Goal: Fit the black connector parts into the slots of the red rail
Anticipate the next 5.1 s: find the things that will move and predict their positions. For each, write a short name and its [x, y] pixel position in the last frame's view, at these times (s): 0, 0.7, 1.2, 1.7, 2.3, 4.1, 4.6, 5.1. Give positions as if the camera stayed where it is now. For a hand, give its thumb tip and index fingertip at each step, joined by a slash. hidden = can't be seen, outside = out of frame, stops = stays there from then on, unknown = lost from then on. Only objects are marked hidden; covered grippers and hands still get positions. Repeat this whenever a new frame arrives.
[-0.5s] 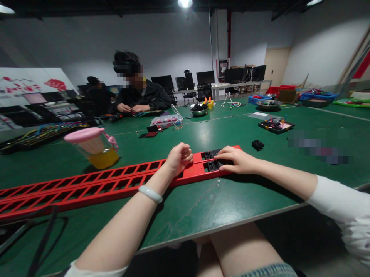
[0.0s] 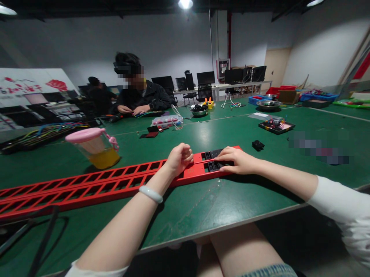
small black connector block: [256, 145] [256, 145] [256, 145] [254, 146] [252, 148] [247, 149] stops
right hand: [222, 172]/[214, 162] [248, 145]/[243, 140] [259, 150]/[250, 142] [260, 153]/[249, 143] [256, 153]/[247, 144] [255, 157]/[244, 145] stops

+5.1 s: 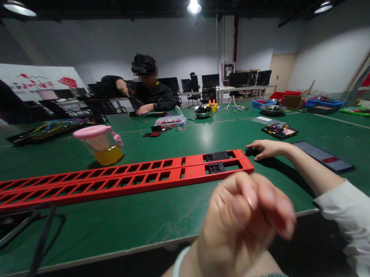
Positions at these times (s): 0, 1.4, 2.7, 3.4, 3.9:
small black connector block: [250, 152] [246, 151] [232, 152] [229, 157] [228, 158]
left hand: [249, 217]/[268, 216] [199, 150]/[197, 153] [201, 157]/[199, 158] [200, 156]/[196, 157] [199, 157]/[194, 157]
right hand: [256, 160]/[246, 147] [246, 155]/[241, 151] [232, 159]/[233, 150] [229, 166]/[227, 154] [230, 168]/[224, 153]

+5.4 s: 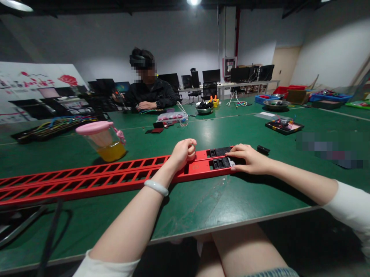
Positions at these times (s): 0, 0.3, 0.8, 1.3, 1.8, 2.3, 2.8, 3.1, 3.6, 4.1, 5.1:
left hand: [194, 144]/[196, 145] [195, 139]/[198, 144] [200, 142]/[203, 147] [204, 145]/[203, 148] [203, 147]/[204, 149] [205, 149]/[204, 149] [205, 150]/[204, 147] [199, 143]/[197, 144] [198, 143]/[197, 145] [199, 144]/[198, 146] [199, 145]/[198, 147]
right hand: [233, 171]/[225, 156] [232, 170]/[226, 157] [232, 166]/[225, 156] [233, 167]/[226, 157] [233, 168]/[226, 160] [233, 169]/[224, 160] [244, 146]/[237, 142] [261, 144]/[257, 141] [263, 156]/[253, 148] stops

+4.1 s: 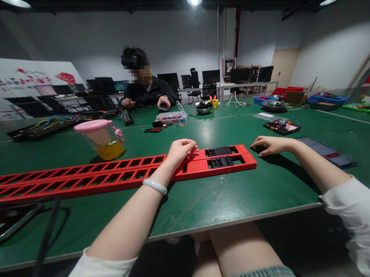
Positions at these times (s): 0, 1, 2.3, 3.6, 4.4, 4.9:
small black connector block: [261, 148] [260, 149] [256, 139] [253, 140] [240, 146] [236, 157]
right hand: [261, 157]/[250, 148] [261, 157]/[250, 149] [255, 145]/[249, 138] [252, 146]/[247, 139] [243, 154]/[235, 142] [236, 165]/[229, 153]

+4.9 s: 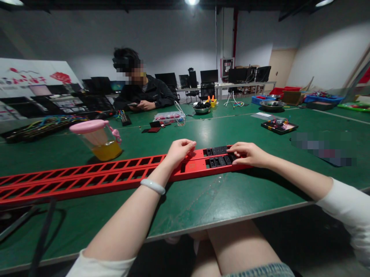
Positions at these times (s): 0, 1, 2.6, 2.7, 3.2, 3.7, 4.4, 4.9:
row of black connector blocks: [220, 150] [220, 150] [220, 150] [220, 150] [220, 150] [221, 145] [223, 138] [250, 143]
left hand: [198, 143]/[196, 147] [196, 144]/[186, 150] [192, 137]/[188, 149] stops
right hand: [234, 164]/[227, 152] [233, 165]/[227, 160] [233, 164]/[225, 158] [233, 164]/[225, 159] [229, 154]/[225, 146] [202, 157]/[211, 154] [215, 136]/[224, 140] [246, 145]/[255, 142]

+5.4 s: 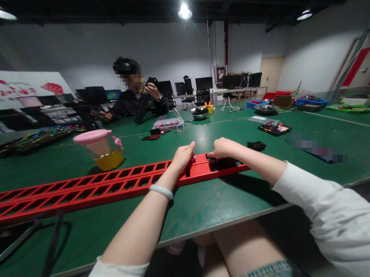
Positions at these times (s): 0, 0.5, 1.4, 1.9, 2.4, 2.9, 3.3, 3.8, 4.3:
black socket connector: [210, 156] [210, 154] [264, 129] [270, 141] [266, 144] stops
left hand: [195, 143]/[192, 155] [196, 143]/[193, 155] [207, 154]/[207, 150] [208, 157]/[209, 153] [210, 157]/[208, 155] [208, 157]/[207, 156] stops
right hand: [210, 155]/[218, 151] [209, 155]/[215, 154] [264, 133]/[272, 138] [269, 139]/[271, 143] [265, 141]/[268, 144] [264, 142]/[267, 145] [263, 140]/[267, 145] [262, 139]/[268, 146] [214, 163]/[227, 160]

